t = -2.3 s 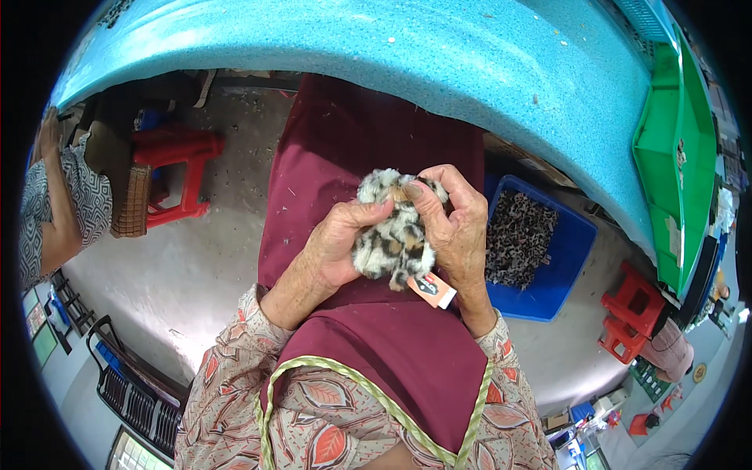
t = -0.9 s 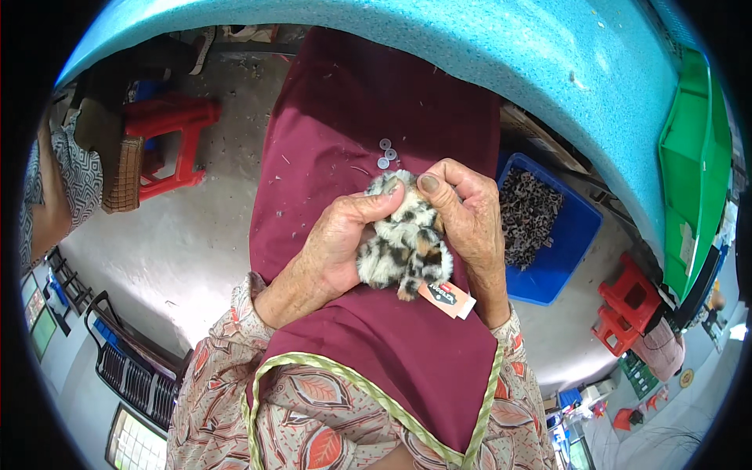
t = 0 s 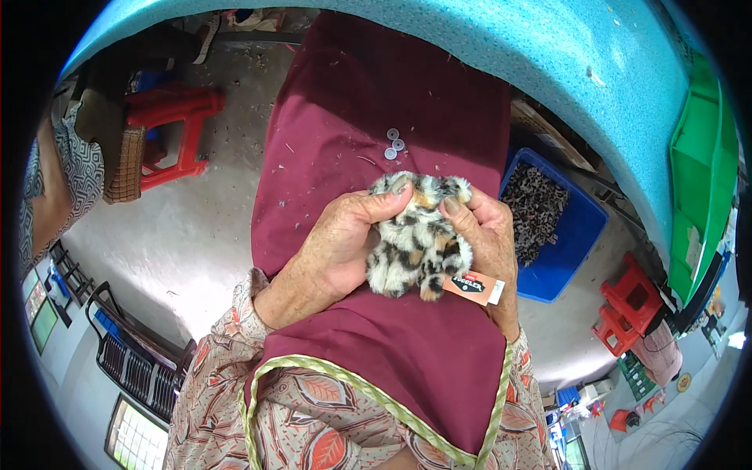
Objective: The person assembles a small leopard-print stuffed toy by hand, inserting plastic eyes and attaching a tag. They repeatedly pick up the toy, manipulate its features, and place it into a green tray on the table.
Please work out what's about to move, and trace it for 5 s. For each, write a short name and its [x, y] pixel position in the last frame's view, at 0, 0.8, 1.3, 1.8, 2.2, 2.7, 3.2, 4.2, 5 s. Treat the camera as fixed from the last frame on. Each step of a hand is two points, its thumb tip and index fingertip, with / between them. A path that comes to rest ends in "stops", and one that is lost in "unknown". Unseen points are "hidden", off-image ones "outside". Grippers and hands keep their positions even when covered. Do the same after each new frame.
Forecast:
leopard-print stuffed toy: [418, 235] [412, 233] [420, 236] [408, 233] [389, 204] [356, 180] [362, 213] [381, 244] [366, 288]
plastic toy eye: hidden hidden hidden outside outside outside [394, 211] [402, 232] hidden
left hand: [399, 182]/[427, 193] [407, 189]/[424, 193] [418, 193]/[433, 200] [407, 205]/[414, 193] [375, 174]/[380, 167] [343, 157]/[360, 142] [359, 179]/[371, 177] [386, 262]/[388, 232] [346, 290]/[356, 271]
right hand: [442, 197]/[426, 193] [439, 200]/[423, 196] [445, 203]/[435, 199] [431, 208]/[436, 205] outside outside [399, 217]/[391, 188] [400, 241]/[410, 218] [388, 314]/[384, 297]

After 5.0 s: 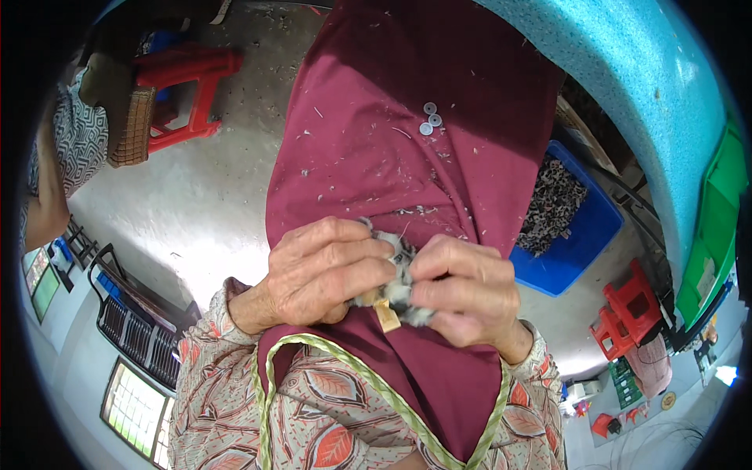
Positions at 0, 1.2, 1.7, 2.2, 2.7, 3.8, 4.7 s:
leopard-print stuffed toy: [396, 277] [399, 264] [391, 262] [393, 269] [388, 257] [387, 234] [402, 202]
translucent plastic washer: [435, 120] [428, 115] [368, 222] [387, 241] hidden hidden hidden
left hand: [374, 278]/[388, 260] [388, 283]/[405, 271] [378, 281]/[397, 267] [376, 277]/[397, 261] [378, 245]/[387, 206] [376, 235]/[379, 210] [384, 194]/[390, 163]
right hand: [414, 305]/[416, 289] [437, 106]/[429, 100] [383, 219]/[375, 195] [398, 242]/[390, 206] [404, 238]/[395, 209] [379, 256]/[407, 217] [427, 192]/[420, 173]

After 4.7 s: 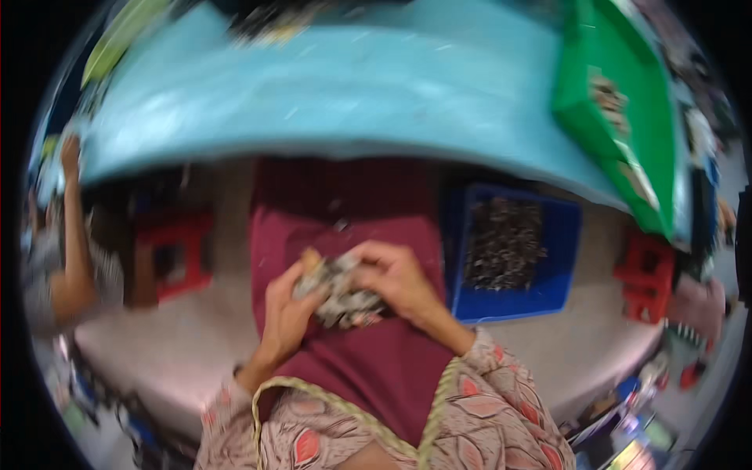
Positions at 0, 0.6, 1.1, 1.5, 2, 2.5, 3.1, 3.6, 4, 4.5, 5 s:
leopard-print stuffed toy: [338, 291] [338, 310] [335, 311] [338, 304] [346, 302] [347, 301] [348, 305] [348, 307] [342, 307] [341, 299] [327, 291]
plastic toy eye: [355, 14] [355, 14] [355, 14] [355, 14] [355, 14] [355, 14] [355, 14] [355, 14] [355, 14] [355, 14] [358, 105]
left hand: [325, 291]/[325, 269] [349, 326]/[329, 310] [347, 320]/[330, 297] [346, 312]/[338, 290] [343, 305]/[348, 285] [342, 300]/[350, 282] [346, 304]/[355, 286] [346, 312]/[354, 288] [348, 311]/[354, 285] [339, 294]/[345, 272] [326, 288]/[330, 267]
right hand: [349, 278]/[341, 268] [372, 318]/[366, 317] [359, 307]/[354, 292] [352, 289]/[350, 278] [356, 279]/[352, 261] [361, 259]/[356, 269] [356, 264]/[358, 281] [355, 266]/[356, 284] [350, 273]/[353, 279] [379, 13]/[375, 5] [381, 22]/[371, 17]

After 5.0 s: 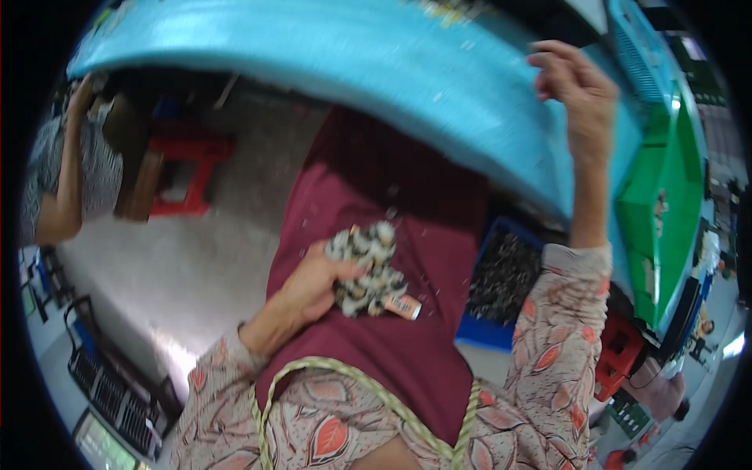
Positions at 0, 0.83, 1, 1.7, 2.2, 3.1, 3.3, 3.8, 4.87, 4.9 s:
leopard-print stuffed toy: [365, 270] [372, 278] [371, 278] [372, 277] [373, 278] [378, 278] [379, 280] [379, 292] [368, 318] [368, 319]
plastic toy eye: [486, 117] [422, 273] [410, 277] [394, 278] [395, 273] [392, 281] [391, 284] hidden hidden hidden
left hand: [367, 267]/[376, 247] [373, 275]/[382, 261] [374, 276]/[381, 260] [377, 276]/[379, 259] [377, 276]/[384, 263] [390, 289]/[385, 271] [390, 294]/[385, 275] [386, 305]/[382, 285] [361, 302]/[381, 298] [361, 304]/[380, 299]
right hand: [542, 63]/[535, 53] [424, 280]/[421, 264] [414, 280]/[410, 267] [400, 282]/[397, 268] [401, 280]/[396, 265] [396, 283]/[393, 274] [400, 287]/[393, 282] [397, 286]/[399, 276] [397, 320]/[398, 311] [411, 312]/[411, 303]

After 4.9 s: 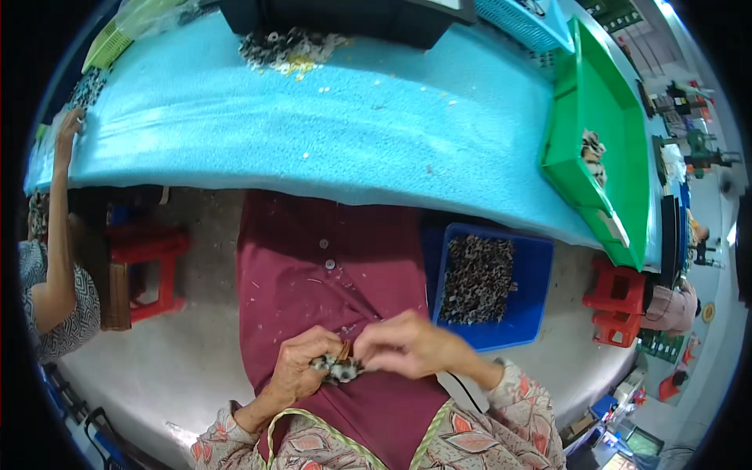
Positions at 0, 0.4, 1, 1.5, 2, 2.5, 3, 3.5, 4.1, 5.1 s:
leopard-print stuffed toy: [338, 369] [328, 365] [337, 368] [323, 367] [319, 368] [315, 358] [311, 346] [319, 354] [320, 349] [310, 343]
translucent plastic washer: [329, 264] [329, 264] [329, 264] [310, 305] [317, 347] hidden hidden hidden hidden hidden
left hand: [328, 357]/[343, 348] [319, 358]/[327, 351] [332, 362]/[339, 355] [315, 368]/[316, 364] [311, 361]/[313, 358] [305, 350]/[305, 333] [310, 346]/[300, 327] [325, 356]/[302, 332] [326, 349]/[314, 325] [316, 335]/[308, 323]
right hand: [372, 352]/[368, 345] [616, 139]/[616, 130] [336, 240]/[331, 232] [310, 299]/[300, 278] [327, 345]/[316, 316] [330, 342]/[322, 319] [333, 354]/[332, 326] [333, 358]/[340, 344] [324, 353]/[333, 338] [318, 333]/[319, 325]

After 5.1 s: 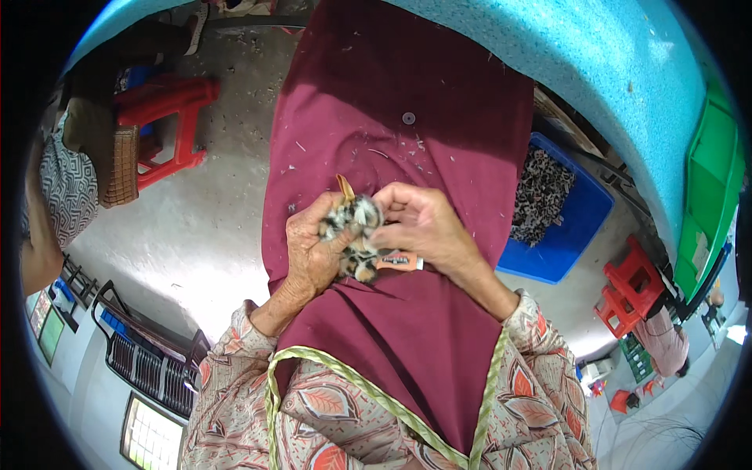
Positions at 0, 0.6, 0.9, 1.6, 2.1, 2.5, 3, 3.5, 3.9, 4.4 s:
leopard-print stuffed toy: [354, 235] [372, 289] [370, 285] [395, 239] [418, 249] [416, 250] [415, 259] [411, 246] [417, 252] [406, 242]
plastic toy eye: hidden hidden hidden [390, 233] [421, 250] [419, 258] [438, 261] [434, 243] [446, 239] [434, 231]
plastic toy eye: hidden hidden hidden [408, 237] [441, 247] [440, 254] [448, 255] [446, 250] [455, 250] [442, 239]
left hand: [364, 225]/[356, 206] [364, 293]/[362, 275] [366, 306]/[367, 283] [382, 222]/[393, 223] [406, 254]/[419, 233] [396, 263]/[406, 244] [400, 295]/[430, 243] [400, 242]/[419, 225] [407, 251]/[424, 232] [401, 236]/[420, 219]
right hand: [369, 224]/[371, 212] [401, 281]/[406, 277] [404, 296]/[409, 306] [429, 207]/[407, 191] [439, 219]/[432, 206] [437, 238]/[435, 220] [440, 236]/[438, 218] [420, 207]/[408, 194] [431, 198]/[422, 185] [421, 193]/[420, 172]

